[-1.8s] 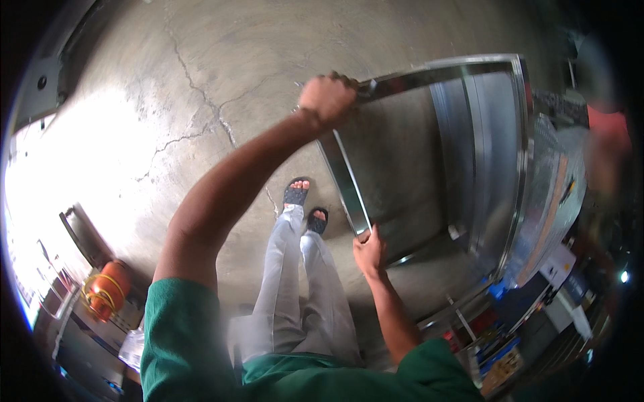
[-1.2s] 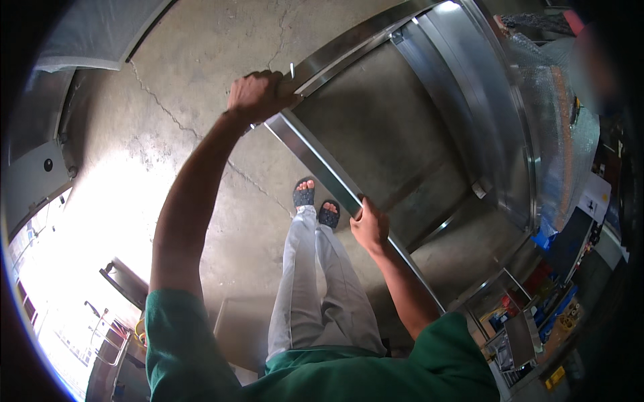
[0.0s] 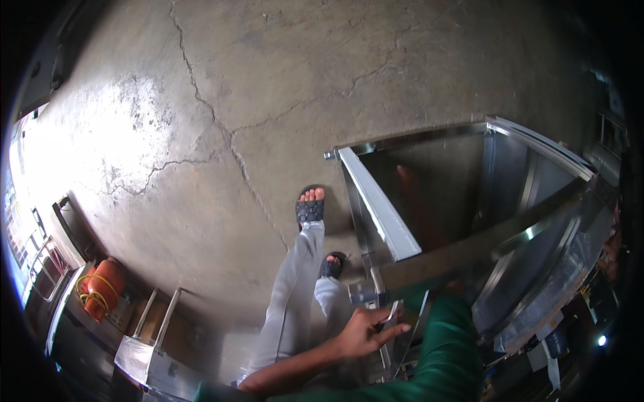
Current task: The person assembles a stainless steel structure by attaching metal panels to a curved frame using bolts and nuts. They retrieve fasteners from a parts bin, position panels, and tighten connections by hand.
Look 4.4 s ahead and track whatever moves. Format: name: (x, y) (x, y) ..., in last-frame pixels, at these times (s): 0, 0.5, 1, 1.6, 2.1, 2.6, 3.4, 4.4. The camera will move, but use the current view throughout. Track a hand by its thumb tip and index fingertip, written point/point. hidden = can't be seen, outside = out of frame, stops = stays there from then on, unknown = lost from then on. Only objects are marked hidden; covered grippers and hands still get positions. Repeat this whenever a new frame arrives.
stainless steel shelf panel: (415, 291) (395, 295) (389, 311) (392, 355) (393, 352) (391, 344) (389, 348) (361, 348)
metal hex key: (390, 316) (297, 298) hidden hidden (396, 353) hidden hidden hidden
small steel wrench: (393, 310) (292, 293) hidden hidden hidden hidden hidden hidden
left hand: (406, 328)/(396, 321) (326, 298)/(323, 289) (324, 236)/(300, 234) (375, 368)/(392, 354) (393, 357)/(391, 350) (385, 358)/(367, 352) (382, 368)/(381, 368) (357, 373)/(356, 372)
right hand: (438, 220)/(427, 219) (409, 311)/(399, 303) (385, 319)/(381, 310) (343, 346)/(343, 333) (399, 371)/(396, 366) (392, 364)/(395, 360) (397, 367)/(395, 365) (398, 365)/(396, 368)

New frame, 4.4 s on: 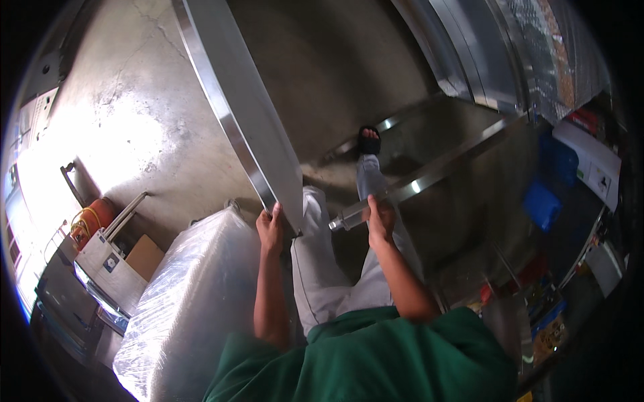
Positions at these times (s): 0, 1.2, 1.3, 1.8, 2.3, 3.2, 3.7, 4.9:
stainless steel shelf panel: (247, 116) (205, 82) (206, 85) (216, 153) (251, 193) (295, 270) (275, 267) (282, 260)
metal hex key: hidden (246, 210) (246, 216) (264, 260) hidden hidden hidden hidden
small steel wrench: hidden (250, 217) (248, 223) (268, 268) hidden hidden hidden hidden
left hand: (277, 204)/(282, 210) (262, 216)/(254, 227) (263, 220)/(254, 232) (276, 264)/(268, 273) (320, 291)/(311, 296) (341, 323)/(335, 324) (332, 322)/(327, 325) (326, 313)/(318, 315)
right hand: (371, 197)/(370, 210) (207, 61)/(224, 52) (211, 63)/(227, 53) (216, 111)/(230, 109) (236, 161)/(249, 146) (284, 275)/(284, 266) (272, 299)/(276, 280) (279, 289)/(283, 274)

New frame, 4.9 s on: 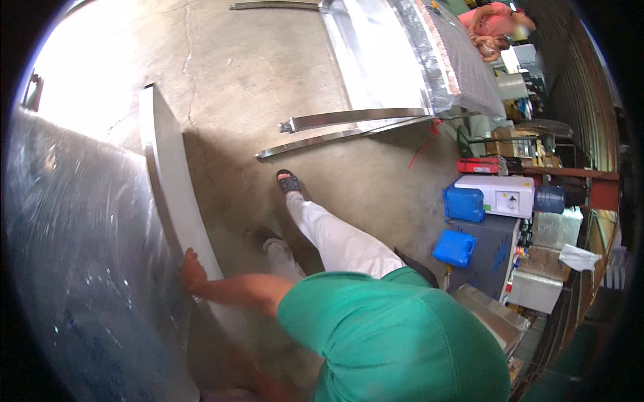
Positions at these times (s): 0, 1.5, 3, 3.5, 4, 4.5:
stainless steel shelf panel: (191, 236) (183, 265) stops
metal hex key: hidden (183, 200) hidden (350, 107) hidden hidden
small steel wrench: hidden (180, 196) hidden (362, 100) (362, 124) (361, 125)
left hand: (237, 336)/(224, 340) (189, 203)/(189, 206) (370, 23)/(367, 26) (362, 100)/(359, 104) (366, 123)/(364, 126) (363, 123)/(360, 125)
right hand: (178, 272)/(188, 253) (328, 139)/(318, 150) (347, 93)/(332, 96) (353, 114)/(344, 116) stops

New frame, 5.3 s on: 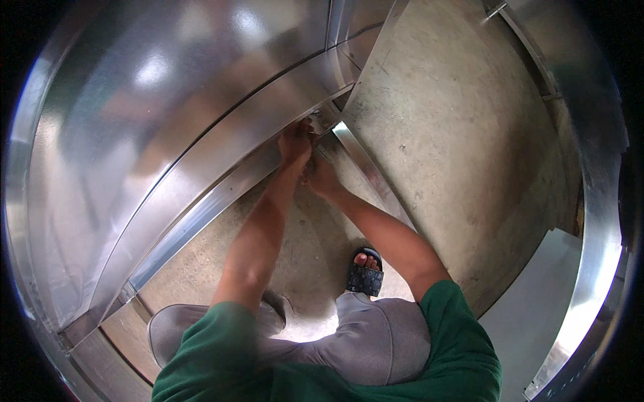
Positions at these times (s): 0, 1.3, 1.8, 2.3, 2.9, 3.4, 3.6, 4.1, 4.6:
metal hex key: (310, 151) (312, 146) (331, 131) (327, 126) (312, 152) (313, 150) (314, 146) (315, 146) (321, 142)
left hand: (303, 123)/(310, 124) (308, 121)/(311, 126) (311, 112)/(319, 118) (310, 114)/(319, 119) (307, 125)/(311, 130) (305, 123)/(308, 127) (307, 123)/(310, 126) (306, 122)/(308, 125) (308, 118)/(302, 115)
right hand: (303, 165)/(303, 156) (313, 159)/(309, 174) (341, 138)/(349, 148) (339, 126)/(343, 140) (308, 165)/(314, 171) (312, 164)/(317, 171) (313, 164)/(319, 170) (310, 163)/(313, 167) (299, 156)/(302, 163)

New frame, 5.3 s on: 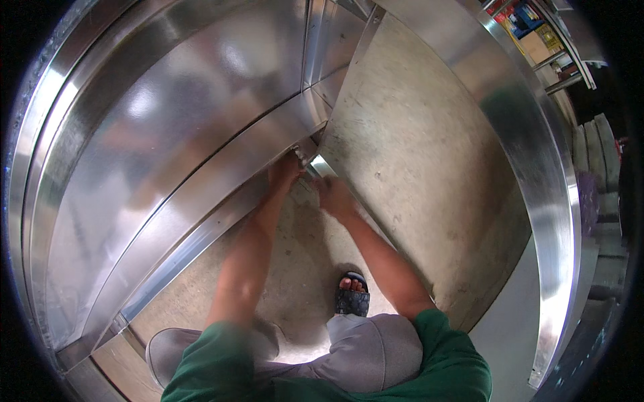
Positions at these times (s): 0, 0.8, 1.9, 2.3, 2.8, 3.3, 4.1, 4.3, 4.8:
metal hex key: (310, 169) (296, 181) (296, 184) (296, 186) (308, 177) (314, 155) (311, 154) stops
right hand: (317, 177)/(320, 184) (292, 199)/(295, 194) (277, 190)/(280, 190) (297, 192)/(299, 197) (315, 187)/(320, 192) (323, 157)/(329, 162) stops

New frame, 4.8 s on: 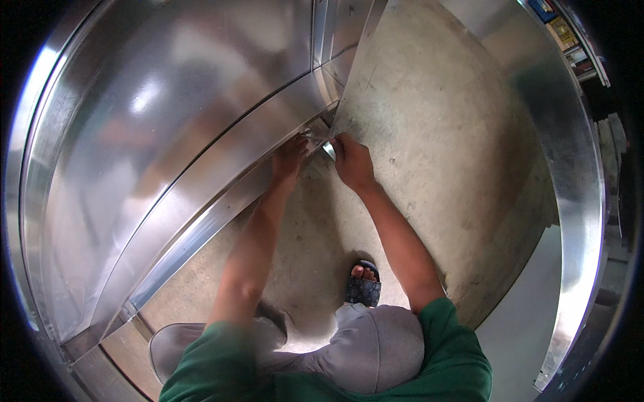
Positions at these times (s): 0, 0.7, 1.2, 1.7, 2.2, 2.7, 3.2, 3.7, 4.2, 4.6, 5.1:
metal hex key: (320, 139) (302, 161) hidden hidden hidden hidden hidden hidden hidden hidden hidden
left hand: (303, 141)/(301, 132) (281, 157)/(283, 163) (274, 155)/(271, 153) (271, 147)/(267, 146) (274, 140)/(271, 140) (278, 139)/(273, 141) (287, 145)/(280, 136) (275, 158)/(281, 142) (269, 145)/(281, 131) (278, 149)/(285, 136) (285, 152)/(281, 142)
right hand: (335, 141)/(339, 142) (318, 140)/(312, 150) (295, 137)/(286, 140) (294, 136)/(286, 137) (295, 133)/(288, 134) (293, 149)/(297, 138) (291, 140)/(288, 132) (289, 141)/(289, 135) (290, 143)/(287, 134) (289, 144)/(288, 135) (276, 162)/(284, 138)

